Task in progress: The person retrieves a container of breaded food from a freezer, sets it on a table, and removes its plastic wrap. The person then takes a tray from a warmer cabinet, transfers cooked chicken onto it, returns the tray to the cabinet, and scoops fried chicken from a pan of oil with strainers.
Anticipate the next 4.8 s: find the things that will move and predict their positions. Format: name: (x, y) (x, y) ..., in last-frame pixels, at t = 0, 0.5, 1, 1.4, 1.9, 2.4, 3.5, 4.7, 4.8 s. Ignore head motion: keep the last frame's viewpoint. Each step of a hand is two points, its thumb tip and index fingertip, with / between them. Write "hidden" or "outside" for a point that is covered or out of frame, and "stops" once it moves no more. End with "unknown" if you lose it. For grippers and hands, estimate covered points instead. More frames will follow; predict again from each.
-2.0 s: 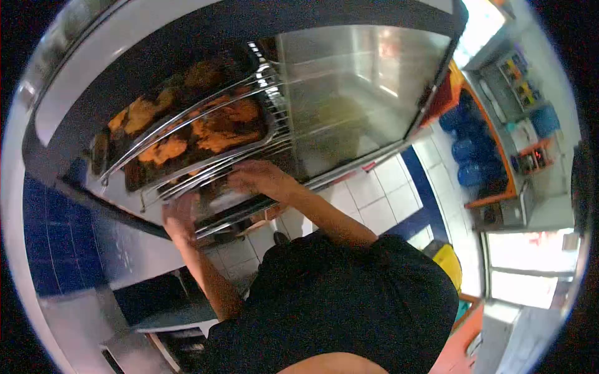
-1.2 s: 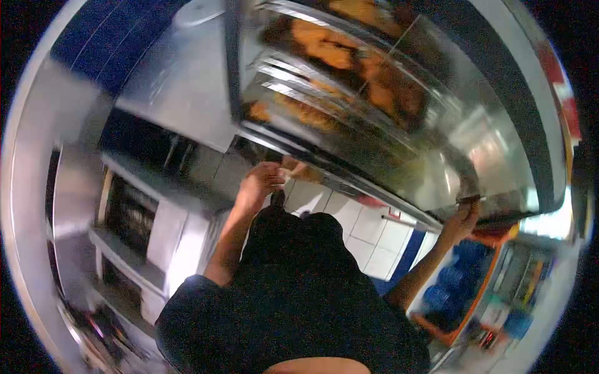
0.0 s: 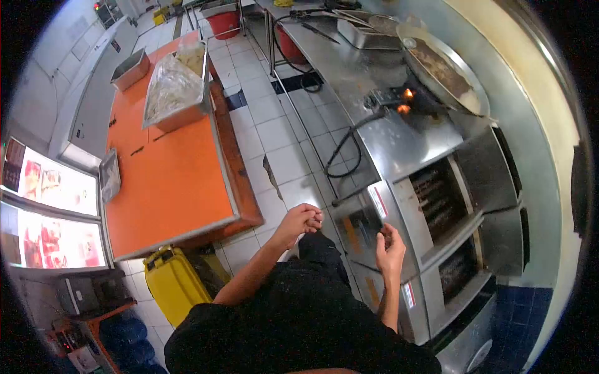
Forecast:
large long-handled mesh strainer: (370, 22) (370, 22) (367, 13) (372, 6) outside (457, 56) (423, 52) (456, 72) (455, 71)
small wire-handled mesh strainer: hidden hidden (361, 3) (361, 3) (374, 18) (371, 1) outside outside outside
bunch of fried chicken strips: hidden hidden hidden hidden hidden hidden (414, 29) (452, 52) (452, 53)
left hand: (313, 209)/(318, 210) (308, 29)/(309, 32) outside (352, 9)/(350, 9) (369, 33)/(368, 33) (356, 9)/(357, 10) outside outside outside
right hand: (383, 234)/(388, 223) (352, 63)/(353, 63) (340, 9)/(336, 12) (344, 3)/(342, 5) outside (412, 35)/(427, 43) (411, 29)/(419, 45) (433, 45)/(444, 64) (432, 44)/(442, 63)

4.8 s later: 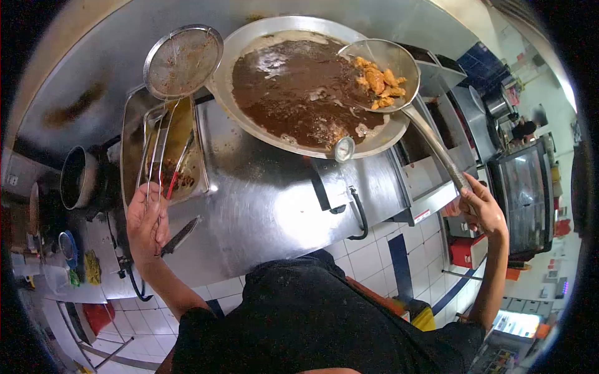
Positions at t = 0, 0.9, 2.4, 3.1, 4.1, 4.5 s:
large long-handled mesh strainer: (404, 106) (350, 123) (373, 110) (373, 110) (391, 105) (370, 96)
small wire-handled mesh strainer: (173, 93) (262, 70) (319, 66) (320, 78) (268, 44) (235, 40)
bunch of fried chicken strips: (380, 82) hidden (346, 87) (349, 91) (354, 79) (348, 75)
large fried chicken piece: hidden (313, 119) (357, 66) (356, 61) (306, 24) (258, 19)
left hand: (156, 197)/(158, 184) (203, 144)/(205, 136) (252, 103)/(263, 88) (262, 104)/(268, 93) (214, 85)/(221, 78) (188, 79)/(198, 71)
right hand: (464, 188)/(460, 174) (433, 200)/(420, 184) (433, 197)/(424, 178) (430, 198)/(423, 178) (444, 186)/(435, 171) (424, 156)/(417, 151)

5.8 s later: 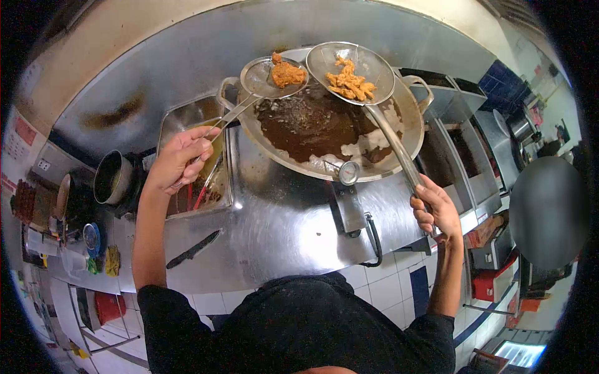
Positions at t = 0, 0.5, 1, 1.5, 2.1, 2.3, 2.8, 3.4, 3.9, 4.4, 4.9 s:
large long-handled mesh strainer: (371, 106) (380, 119) (383, 123) (369, 125) (391, 114) (399, 115) (420, 116) (427, 108) (426, 106) (412, 111) (393, 120)
small wire-handled mesh strainer: (257, 93) (263, 97) (265, 94) (284, 74) (258, 74) (269, 87) (318, 133) (367, 128) (375, 125) (295, 82) (313, 65)
bunch of fried chicken strips: (351, 83) (359, 94) (362, 99) (346, 101) (368, 90) (378, 91) (401, 93) (409, 85) (407, 83) (394, 89) (373, 96)
large fried chicken piece: (287, 73) (295, 76) (297, 74) (313, 67) (361, 66) (372, 66) (398, 70) (404, 66) (402, 63) (388, 65) (367, 74)
small fried chicken morsel: hidden hidden hidden hidden hidden hidden hidden (390, 130) (398, 129) (324, 80) (355, 77)
left hand: (208, 140)/(218, 131) (216, 140)/(225, 129) (218, 138)/(228, 128) (259, 100)/(261, 86) (222, 100)/(226, 90) (232, 112)/(241, 103) (296, 144)/(303, 132) (330, 141)/(335, 131) (334, 140)/(339, 129) (259, 106)/(262, 98) (284, 94)/(281, 77)
right hand: (421, 183)/(412, 172) (427, 202)/(420, 187) (431, 208)/(423, 193) (424, 213)/(418, 195) (441, 207)/(433, 190) unknown

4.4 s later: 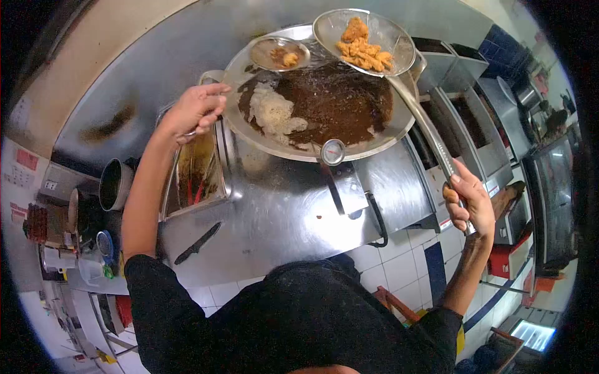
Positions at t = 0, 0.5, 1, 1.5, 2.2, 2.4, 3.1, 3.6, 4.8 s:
large long-handled mesh strainer: (391, 78) (370, 90) (368, 90) (378, 85) (392, 78) (395, 78) (409, 81) (414, 78) (407, 76)
small wire-handled mesh strainer: (259, 66) (274, 45) (183, 67) (178, 190) (164, 103) (219, 66) (304, 127) (351, 109) (278, 89)
bunch of fried chicken strips: (366, 55) (342, 67) (339, 70) (346, 65) (361, 55) (368, 56) (389, 59) (391, 55) (384, 54)
large fried chicken piece: (355, 31) (332, 44) (327, 48) (328, 46) (348, 32) (357, 34) (381, 41) (383, 35) (376, 30)
small fried chicken morsel: (289, 59) (319, 50) hidden hidden hidden hidden hidden hidden hidden
left hand: (223, 98)/(230, 88) (247, 81)/(245, 64) (157, 124)/(165, 108) (203, 253)/(187, 234) (165, 184)/(158, 161) (190, 117)/(193, 92) (267, 142)/(278, 126) (304, 130)/(313, 115) (256, 115)/(263, 100)
right hand: (456, 172)/(445, 154) (435, 176)/(425, 162) (440, 178)/(430, 161) (447, 178)/(440, 164) (461, 174)/(453, 157) (461, 174)/(451, 157) (463, 175)/(453, 158) (466, 173)/(455, 155) (464, 171)/(453, 153)

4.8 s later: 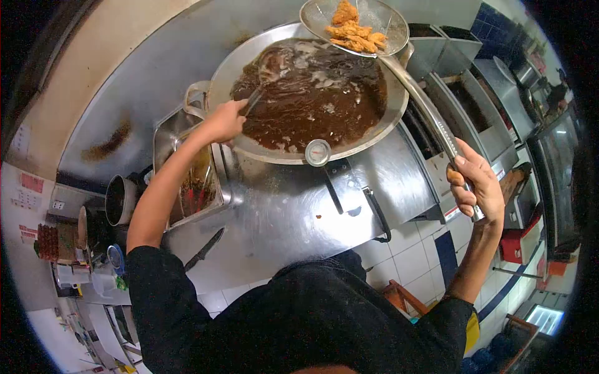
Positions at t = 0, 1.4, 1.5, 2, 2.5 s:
small wire-handled mesh strainer: (260, 90) (340, 86) (334, 81) (236, 67) (291, 89)
large fried chicken piece: (344, 13) (333, 11) (332, 10) (342, 10) (356, 8)
left hand: (240, 118)/(247, 103) (301, 112)/(308, 96) (294, 112)/(299, 95) (216, 102)/(219, 86) (277, 107)/(282, 91)
right hand: (460, 152)/(446, 134) (462, 152)/(448, 133) (462, 152)/(448, 132) (461, 156)/(449, 133) (471, 158)/(454, 137)

